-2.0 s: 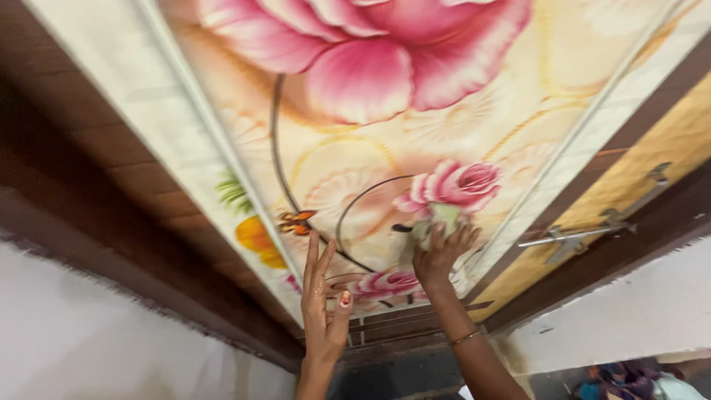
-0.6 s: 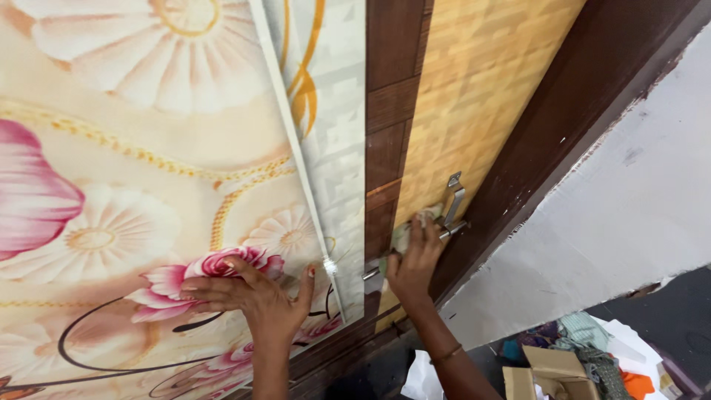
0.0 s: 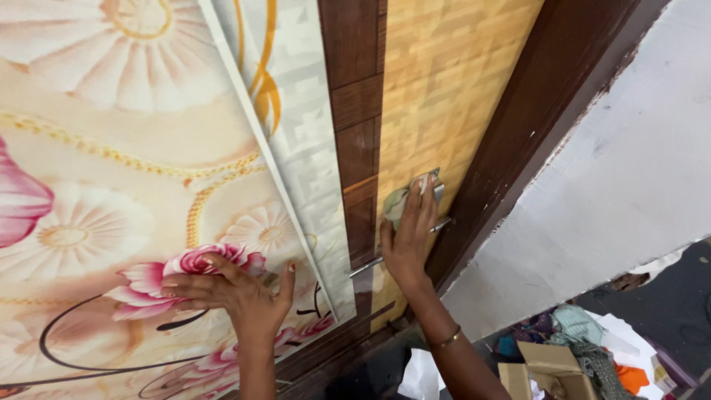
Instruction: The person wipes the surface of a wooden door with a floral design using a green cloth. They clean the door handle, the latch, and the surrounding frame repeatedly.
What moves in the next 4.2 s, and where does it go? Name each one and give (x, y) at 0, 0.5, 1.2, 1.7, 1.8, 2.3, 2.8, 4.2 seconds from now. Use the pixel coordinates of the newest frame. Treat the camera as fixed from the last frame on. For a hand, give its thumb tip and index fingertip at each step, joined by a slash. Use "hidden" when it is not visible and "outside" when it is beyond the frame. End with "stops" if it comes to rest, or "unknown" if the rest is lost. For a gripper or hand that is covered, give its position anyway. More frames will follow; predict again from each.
green cloth: (404, 202) (449, 227) (461, 217) (561, 125) (539, 148) (502, 212) (546, 149) (397, 279)
right hand: (391, 221)/(418, 186) (440, 238)/(473, 230) (464, 211)/(488, 192) (508, 121)/(551, 100) (497, 141)/(527, 127) (480, 204)/(524, 216) (533, 148)/(582, 174) (414, 263)/(408, 244)

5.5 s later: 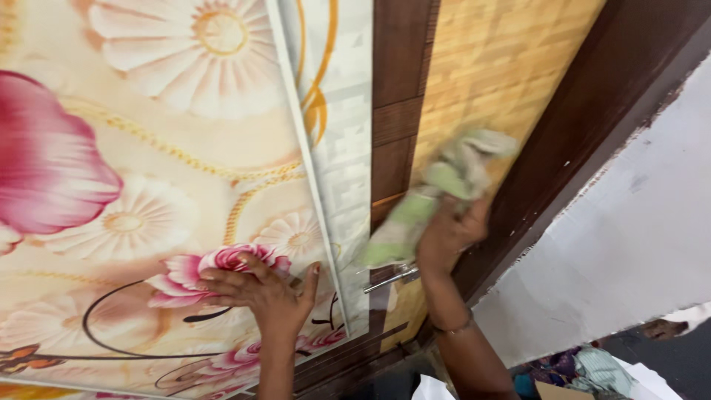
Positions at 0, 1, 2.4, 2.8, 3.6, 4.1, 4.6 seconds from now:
green cloth: (444, 187) (446, 221) (166, 138) outside outside outside outside
left hand: (317, 267)/(238, 255) (347, 289)/(267, 254) (116, 333)/outside (121, 335)/outside outside outside outside
right hand: (447, 195)/(464, 176) (450, 200)/(465, 182) (151, 129)/(227, 113) outside outside outside outside

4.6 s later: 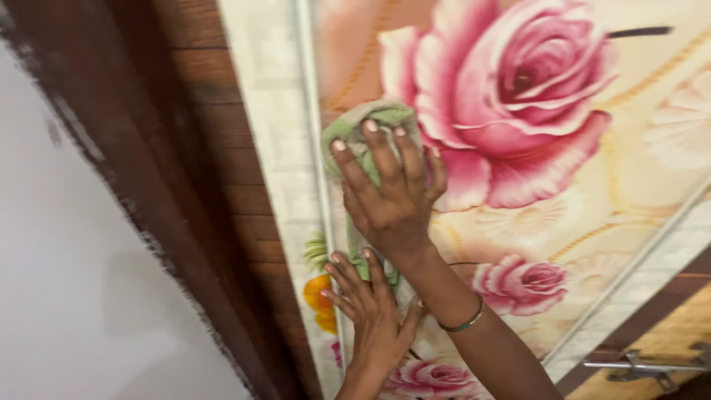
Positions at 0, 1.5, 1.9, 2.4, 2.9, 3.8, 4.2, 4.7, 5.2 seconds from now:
green cloth: (370, 144) outside outside outside (383, 104) (284, 260) (219, 172) (164, 217) (280, 363)
left hand: (421, 298)/(362, 253) (687, 325)/outside outside (591, 216)/(608, 153) (328, 224)/(296, 185) (366, 323)/(320, 298) (240, 305)/(225, 261) (234, 297)/(195, 283) (305, 395)/(277, 383)
right hand: (349, 175)/(342, 144) outside outside outside (355, 152)/(381, 82) (288, 304)/(251, 279) (216, 201)/(209, 156) (131, 244)/(137, 215) (282, 368)/(268, 349)

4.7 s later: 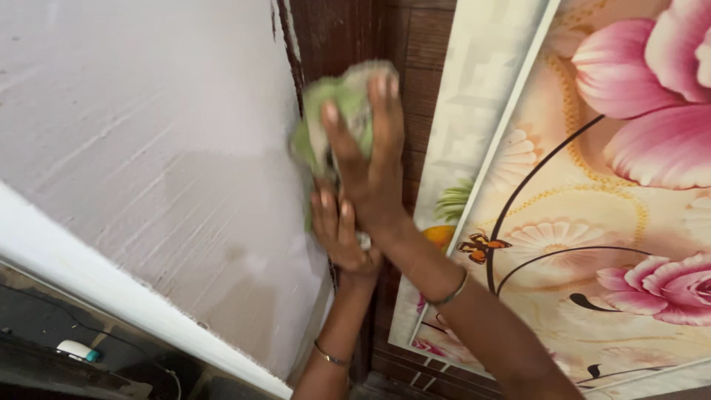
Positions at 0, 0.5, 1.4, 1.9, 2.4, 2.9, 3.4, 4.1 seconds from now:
green cloth: (337, 124) (370, 299) (524, 248) outside outside outside outside outside
left hand: (378, 230)/(345, 205) (383, 333)/(363, 315) (492, 256)/(488, 224) (525, 253)/(488, 183) (528, 263)/(499, 190) (623, 272)/(624, 206) outside outside
right hand: (296, 147)/(333, 114) (373, 304)/(369, 284) (502, 285)/(543, 262) outside outside outside unknown

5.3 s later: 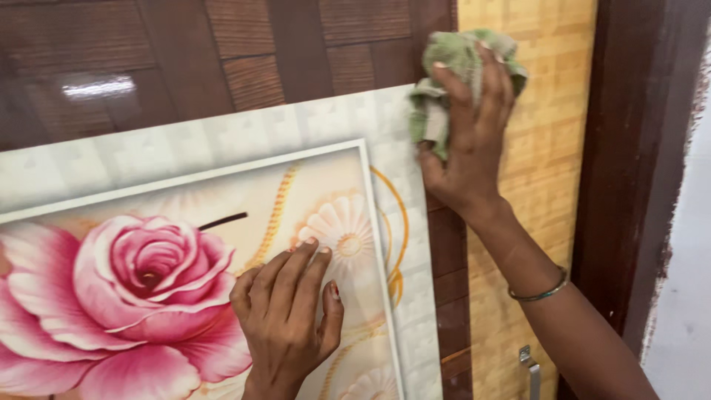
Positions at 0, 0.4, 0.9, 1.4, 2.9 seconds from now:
green cloth: (461, 83) (266, 73) outside outside (270, 11)
left hand: (327, 279)/(322, 250) (161, 303)/(127, 270) (20, 399)/outside outside (230, 206)/(187, 132)
right hand: (429, 137)/(444, 68) (247, 147)/(218, 71) outside outside (287, 61)/outside

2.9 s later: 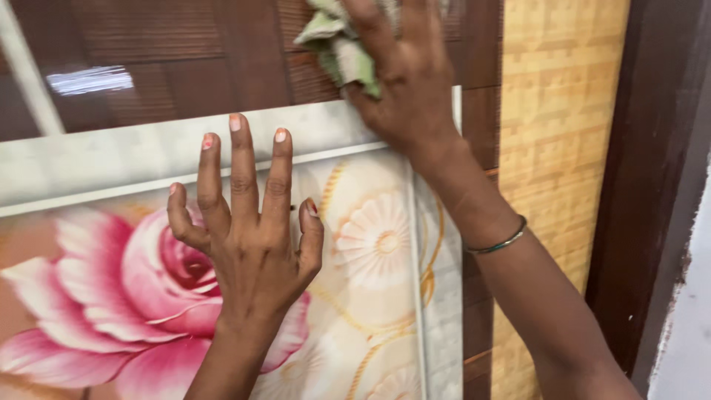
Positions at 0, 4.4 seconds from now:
left hand: (304, 202)/(280, 136) outside
right hand: (353, 80)/(355, 1) outside

